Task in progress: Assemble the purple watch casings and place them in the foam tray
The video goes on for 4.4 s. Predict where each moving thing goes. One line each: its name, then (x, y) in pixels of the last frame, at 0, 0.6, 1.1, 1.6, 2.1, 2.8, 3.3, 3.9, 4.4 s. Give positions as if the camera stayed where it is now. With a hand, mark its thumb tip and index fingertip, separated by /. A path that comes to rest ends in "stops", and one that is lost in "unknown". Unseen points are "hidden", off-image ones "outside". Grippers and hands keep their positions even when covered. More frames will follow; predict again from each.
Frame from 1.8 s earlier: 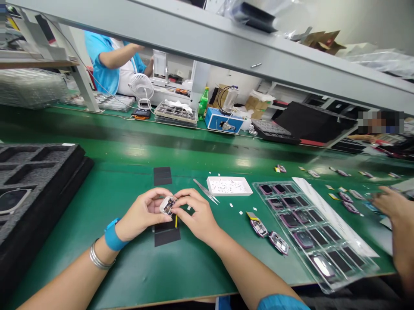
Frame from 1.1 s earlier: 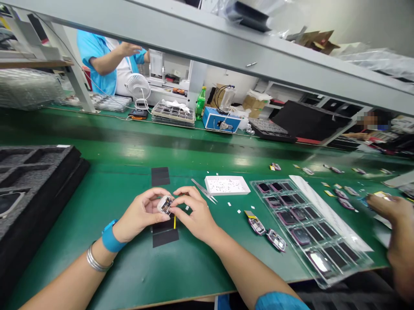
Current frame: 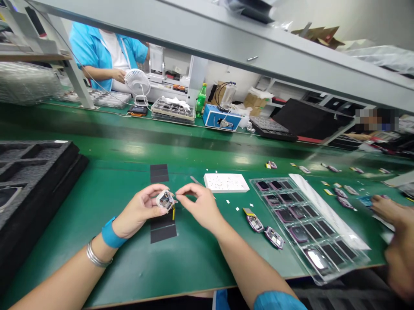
white watch casing: (166, 201) (165, 200) (164, 197) (165, 197) (167, 209) (159, 197) (159, 197) (161, 203) (162, 205)
left hand: (168, 210)/(168, 190) (169, 210)/(168, 190) (167, 205)/(166, 186) (166, 201)/(169, 186) (173, 205)/(175, 199) (162, 192)/(163, 188) (161, 193)/(162, 188) (168, 197)/(169, 191) (170, 199)/(170, 195)
right hand: (180, 194)/(178, 195) (176, 199)/(172, 201) (173, 197)/(173, 196) (179, 194)/(178, 184) (173, 200)/(167, 195) (173, 208)/(170, 206) (173, 203)/(171, 207) (170, 202)/(174, 203) (167, 206)/(173, 196)

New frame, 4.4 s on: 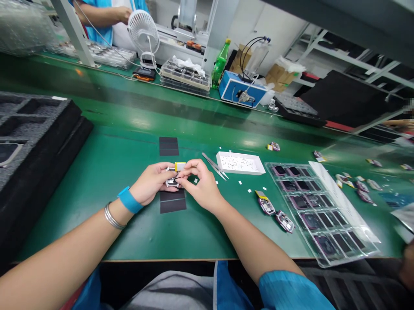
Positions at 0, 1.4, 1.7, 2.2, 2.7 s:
left hand: (182, 172)/(182, 169) (185, 176)/(184, 169) (177, 169)/(181, 161) (182, 176)/(186, 163) unknown
right hand: (178, 179)/(186, 170) (185, 171)/(183, 173) (180, 174)/(174, 175) (176, 178)/(179, 160) (182, 169)/(183, 161)

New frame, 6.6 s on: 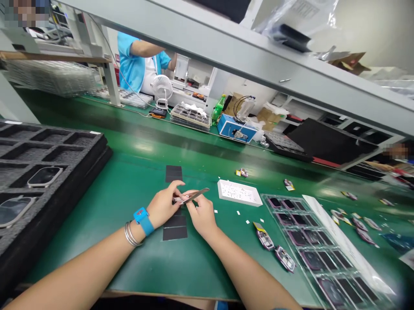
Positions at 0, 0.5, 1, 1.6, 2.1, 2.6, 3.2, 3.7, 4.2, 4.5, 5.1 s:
white watch casing: (182, 200) (181, 200) (182, 200) (184, 199) (235, 180) hidden hidden hidden hidden hidden hidden
purple watch casing: (243, 172) (243, 172) (243, 172) (243, 172) (243, 172) (243, 172) (239, 169) (184, 192) (179, 191) (185, 196) (185, 197)
metal tweezers: (196, 195) (196, 194) (196, 195) (197, 188) (188, 198) (188, 198) (188, 198) (195, 202) (202, 205) (217, 191) (217, 191)
left hand: (178, 202)/(184, 186) (179, 202)/(185, 187) (179, 202)/(186, 187) (188, 199)/(179, 183) (186, 191)/(182, 181) (182, 193)/(178, 187) (175, 203)/(177, 189) (185, 204)/(184, 186) (176, 193)/(179, 178) (180, 202)/(179, 180) (183, 204)/(179, 183)
right hand: (186, 197)/(180, 197) (186, 198)/(179, 197) (186, 198)/(180, 198) (198, 194)/(197, 188) (239, 183)/(239, 180) (313, 195)/(317, 196) (229, 164)/(233, 165) (182, 194)/(187, 188) (197, 199)/(197, 199) (191, 196)/(188, 196) (187, 199)/(182, 202)

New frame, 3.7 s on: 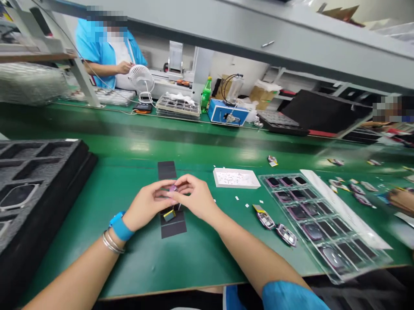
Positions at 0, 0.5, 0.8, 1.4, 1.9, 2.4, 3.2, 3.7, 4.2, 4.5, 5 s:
purple watch casing: (171, 189) (165, 189) (171, 193) (173, 194) (171, 193) (172, 194) (174, 193) (178, 196) (177, 204) (163, 195) (163, 198)
metal tweezers: (191, 195) (198, 197) (205, 185) stops
left hand: (178, 200)/(177, 181) (166, 191)/(169, 175) (171, 200)/(169, 176) (174, 201)/(169, 180) (172, 201)/(168, 180) (173, 203)/(168, 181) (173, 196)/(169, 179) (176, 197)/(177, 184) (183, 199)/(183, 196) (168, 190)/(168, 187) (168, 190)/(168, 187)
right hand: (173, 190)/(178, 184) (193, 192)/(193, 192) (183, 191)/(180, 191) (180, 195)/(175, 198) (175, 197)/(174, 198) (175, 198)/(175, 199) (199, 192)/(199, 179) (189, 191)/(186, 186) (182, 192)/(176, 184) (180, 201)/(177, 202) (177, 204)/(176, 204)

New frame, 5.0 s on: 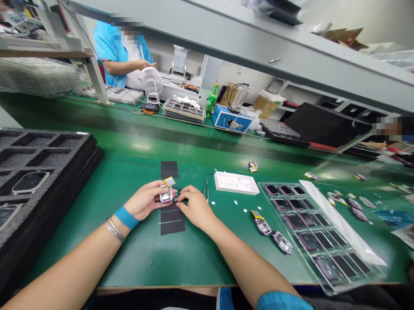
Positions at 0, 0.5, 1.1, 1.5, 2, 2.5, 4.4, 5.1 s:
purple watch casing: (166, 195) (167, 194) (171, 199) (170, 199) (175, 198) (174, 197) hidden hidden
purple watch casing: (253, 166) (253, 166) (253, 166) (253, 166) (253, 166) (253, 166) hidden (227, 160)
left hand: (171, 189)/(171, 185) (172, 190)/(171, 186) (180, 195)/(178, 192) (179, 194)/(178, 191) (182, 197)/(181, 191) (176, 196)/(180, 188) (109, 224)/(115, 195) (182, 209)/(183, 189)
right hand: (177, 203)/(176, 203) (179, 201)/(179, 204) (178, 201)/(181, 197) (176, 202)/(175, 201) (182, 188)/(182, 190) (179, 195)/(173, 196) (226, 147)/(225, 143) (223, 161)/(224, 158)

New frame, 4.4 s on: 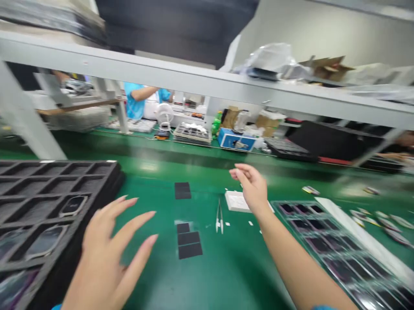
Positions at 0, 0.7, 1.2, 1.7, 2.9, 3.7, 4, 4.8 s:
purple watch casing: hidden (237, 180) (195, 205) (195, 209) (192, 209) (192, 206) (195, 210) (197, 210)
left hand: (145, 241)/(149, 214) (199, 230)/(198, 210) (195, 211)/(193, 193) (196, 216)/(196, 199) (195, 220)/(195, 199) (189, 208)/(189, 197) (193, 215)/(192, 200) (196, 215)/(193, 200)
right hand: (236, 170)/(234, 166) (233, 181)/(234, 178) (193, 217)/(192, 201) (198, 216)/(196, 214) (196, 216)/(194, 216) (244, 193)/(240, 197) (200, 209)/(199, 209) (202, 210)/(198, 212)

